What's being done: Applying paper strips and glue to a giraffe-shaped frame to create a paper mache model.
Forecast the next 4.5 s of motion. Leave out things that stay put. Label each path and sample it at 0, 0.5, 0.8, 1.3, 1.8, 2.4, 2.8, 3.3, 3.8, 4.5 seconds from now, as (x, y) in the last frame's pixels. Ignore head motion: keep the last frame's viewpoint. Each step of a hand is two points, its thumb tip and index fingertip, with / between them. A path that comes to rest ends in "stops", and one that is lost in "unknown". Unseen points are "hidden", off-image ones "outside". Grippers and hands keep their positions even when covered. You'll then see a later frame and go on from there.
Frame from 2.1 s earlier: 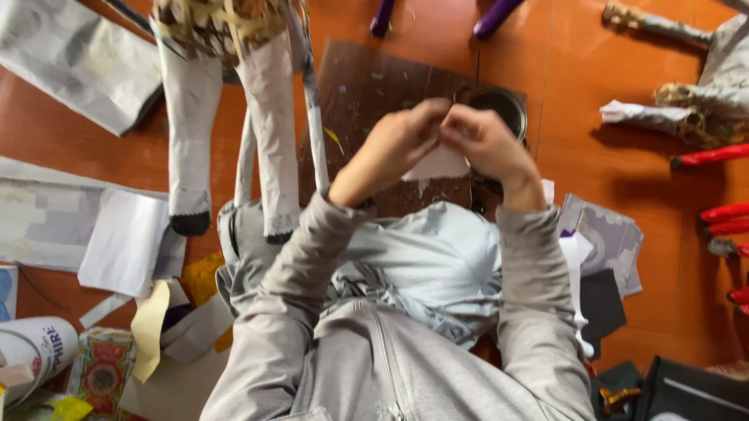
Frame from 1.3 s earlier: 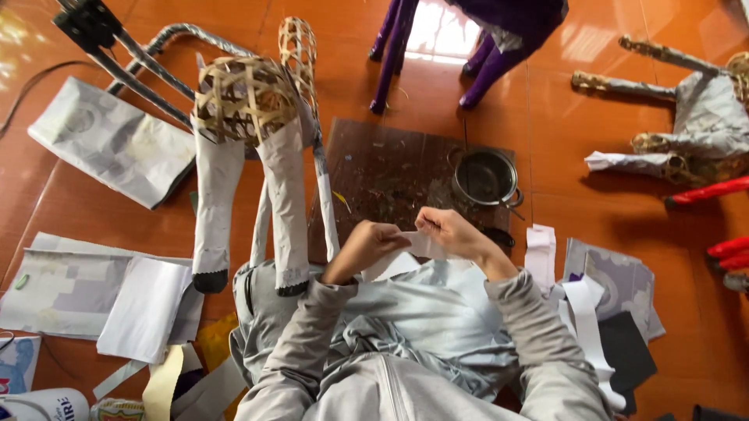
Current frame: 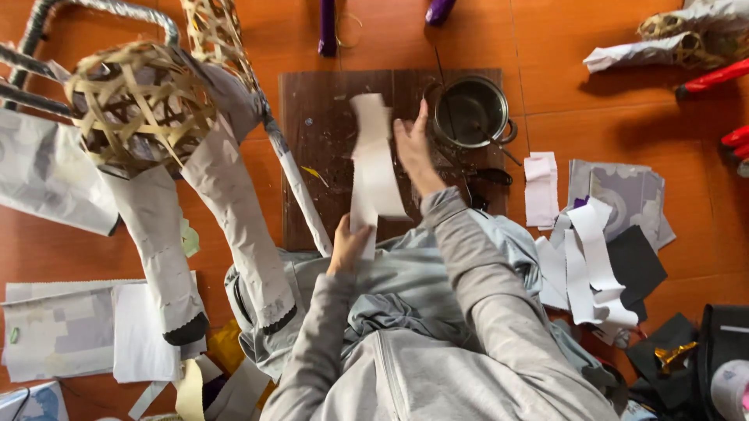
white paper strip: (377, 175) (374, 176) (367, 187) (367, 207) (357, 210) (355, 204) (356, 199) (356, 203) (357, 213) (371, 219)
white paper strip: (367, 115) (343, 150) stops
glue applicator stick: (503, 150) (499, 145) (449, 175) (441, 178) (355, 208) (343, 220) (368, 268) (395, 242) (338, 175) (452, 168)
left hand: (371, 227)/(362, 214) (390, 213)/(384, 203) (388, 206)/(357, 202) (367, 228)/(357, 218) (366, 255)/(370, 244) (364, 250)/(370, 246) (353, 223)/(370, 220) (351, 236)/(363, 230) (356, 254)/(372, 252) (381, 246)/(383, 227)
right hand: (399, 122)/(423, 98) (512, 162)/(509, 160) (459, 203)/(460, 188) (456, 202)/(445, 201) (399, 218)/(388, 208) (392, 240)/(380, 224) (415, 287)/(410, 278) (432, 266)/(429, 250) (372, 201)/(362, 184) (485, 161)/(468, 162)

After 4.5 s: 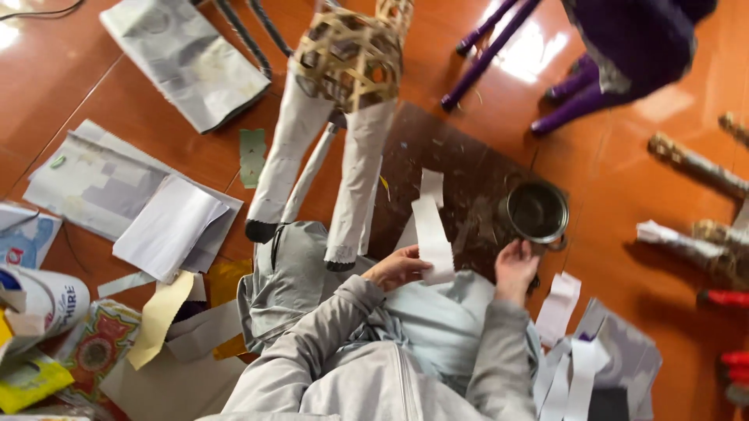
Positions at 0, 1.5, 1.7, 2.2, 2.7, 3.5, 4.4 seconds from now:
white paper strip: (433, 239) (328, 71) (342, 65) (352, 65) (373, 85) (323, 98) (323, 98)
white paper strip: (432, 187) (432, 187) (432, 187) (432, 187) (432, 187) (432, 187) (411, 223)
glue applicator stick: (527, 232) hidden hidden hidden hidden hidden (500, 190)
left hand: (429, 265)/(437, 251) (349, 90)/(352, 89) (359, 85)/(361, 86) (370, 95)/(363, 71) (368, 116)/(372, 70) (372, 189)/(343, 150) (392, 262)/(378, 240)
right hand: (541, 249)/(526, 242) (379, 87)/(382, 93) (367, 77)/(374, 71) (367, 69)/(360, 56) (387, 85)/(383, 95) (412, 112)/(414, 97) (491, 196)/(494, 188)

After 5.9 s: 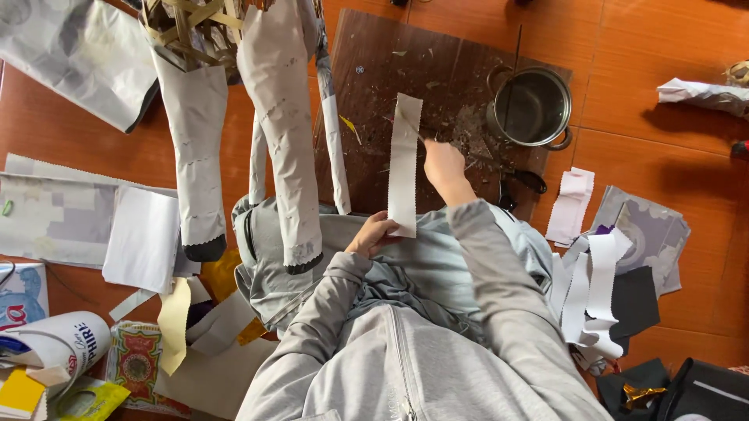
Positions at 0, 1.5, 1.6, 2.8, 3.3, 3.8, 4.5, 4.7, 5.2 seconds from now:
white paper strip: (404, 167) (402, 155) (402, 158) (396, 256) (230, 341) (156, 390) (179, 389) (181, 384) (262, 192)
glue applicator stick: (412, 129) (407, 106) (407, 110) (521, 175) stops
left hand: (397, 222)/(399, 213) (391, 201)/(403, 203) (391, 203)/(404, 204) (342, 259)/(379, 189) (212, 329)/(215, 303) (168, 365)/(172, 327) (139, 366)/(134, 339) (129, 361)/(111, 330) (223, 177)/(241, 169)
right hand: (433, 150)/(427, 144) (418, 141)/(415, 126) (420, 146)/(416, 129) (452, 275)/(448, 264) (339, 370)/(333, 363) (275, 370)/(234, 282) (283, 357)/(277, 333) (282, 361)/(272, 332) (284, 194)/(277, 141)

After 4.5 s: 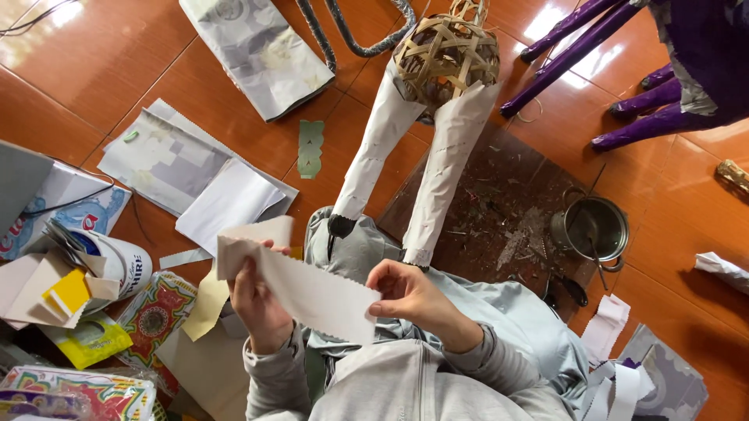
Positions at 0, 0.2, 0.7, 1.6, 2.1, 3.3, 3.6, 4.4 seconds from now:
white paper strip: (298, 287) (298, 285) (402, 180) (434, 108) (441, 80) (407, 84) (405, 89) (401, 84)
left hand: (247, 266)/(252, 243) (236, 261)/(232, 231) (344, 168)/(359, 169) (403, 69)/(398, 75) (425, 93)/(430, 78) (391, 51)/(391, 56) (394, 56)/(396, 54) (347, 147)/(353, 135)
right hand: (373, 309)/(371, 290) (370, 313)/(370, 285) (440, 178)/(450, 143) (470, 84)/(488, 56) (454, 54)/(468, 29) (445, 85)/(465, 38) (447, 86)/(466, 40) (455, 203)/(454, 191)

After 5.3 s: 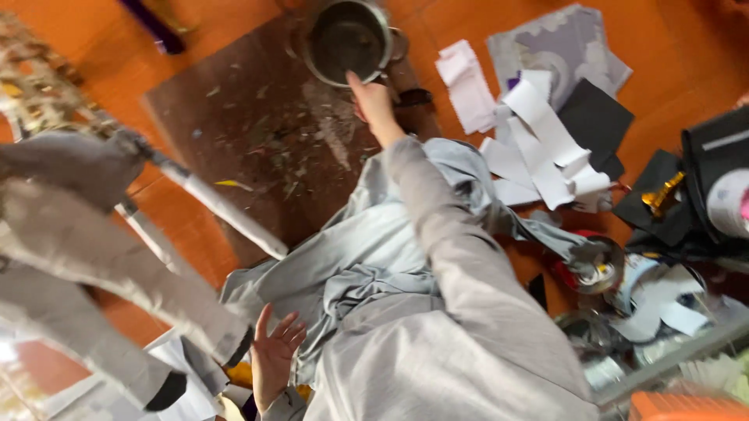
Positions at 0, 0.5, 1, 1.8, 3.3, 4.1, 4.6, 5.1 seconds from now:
glue applicator stick: (392, 89) (404, 79) (367, 82) stops
long white paper strip: (548, 126) (548, 126) (567, 153) (346, 197) (243, 356) (210, 368) (251, 358) (256, 351)
left hand: (249, 341)/(268, 303) (309, 275)/(323, 255) (311, 269)/(324, 253) (306, 231)/(360, 227) (304, 279)/(335, 259) (312, 262)/(280, 244) (308, 255)/(299, 249) (304, 252)/(299, 247)
right hand: (350, 73)/(359, 97) (376, 75)/(372, 90) (521, 100)/(521, 100) (356, 289)/(343, 289) (316, 243)/(306, 237) (318, 228)/(316, 226) (374, 140)/(374, 123) (401, 115)/(401, 101)

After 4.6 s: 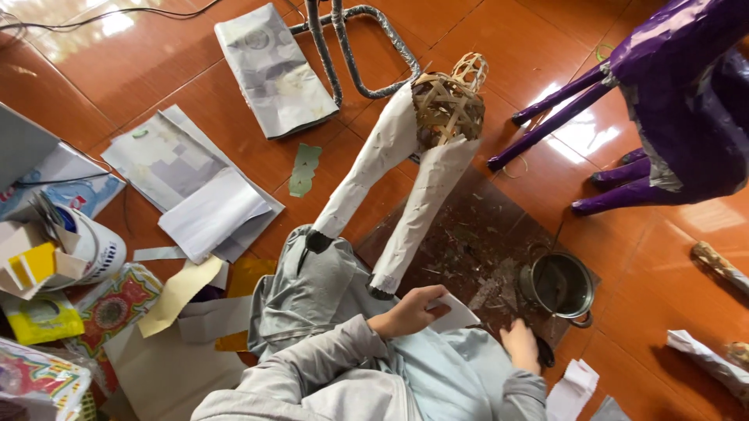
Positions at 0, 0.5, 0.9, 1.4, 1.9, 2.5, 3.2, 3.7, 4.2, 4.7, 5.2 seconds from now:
long white paper strip: (454, 312) (451, 311) (448, 311) (449, 309) (471, 343) (459, 327) (450, 323) (461, 298) (454, 325) (451, 329) (463, 314)
black-handled scissors: (541, 349) (544, 347) (539, 347) (526, 317) (497, 339) (478, 305) (511, 355) (485, 367) (489, 361) (483, 365) (517, 329)
left hand: (448, 311)/(450, 302) (446, 306)/(447, 300) (444, 306)/(444, 302) (444, 308)/(445, 304) (460, 347)/(466, 338) (458, 314)/(470, 306) (453, 299)/(464, 292) (457, 295)/(469, 279) (451, 320)/(466, 311) (449, 324)/(463, 316) (454, 314)/(461, 295)
right hand: (500, 328)/(512, 323) (526, 346)/(534, 342) (509, 342)/(531, 346) (515, 319)/(526, 318) (516, 353)/(497, 346) (468, 346)/(459, 327) (480, 380)/(487, 341) (464, 404)/(464, 360) (505, 403)/(456, 365) (478, 390)/(457, 367) (485, 331)/(514, 319)

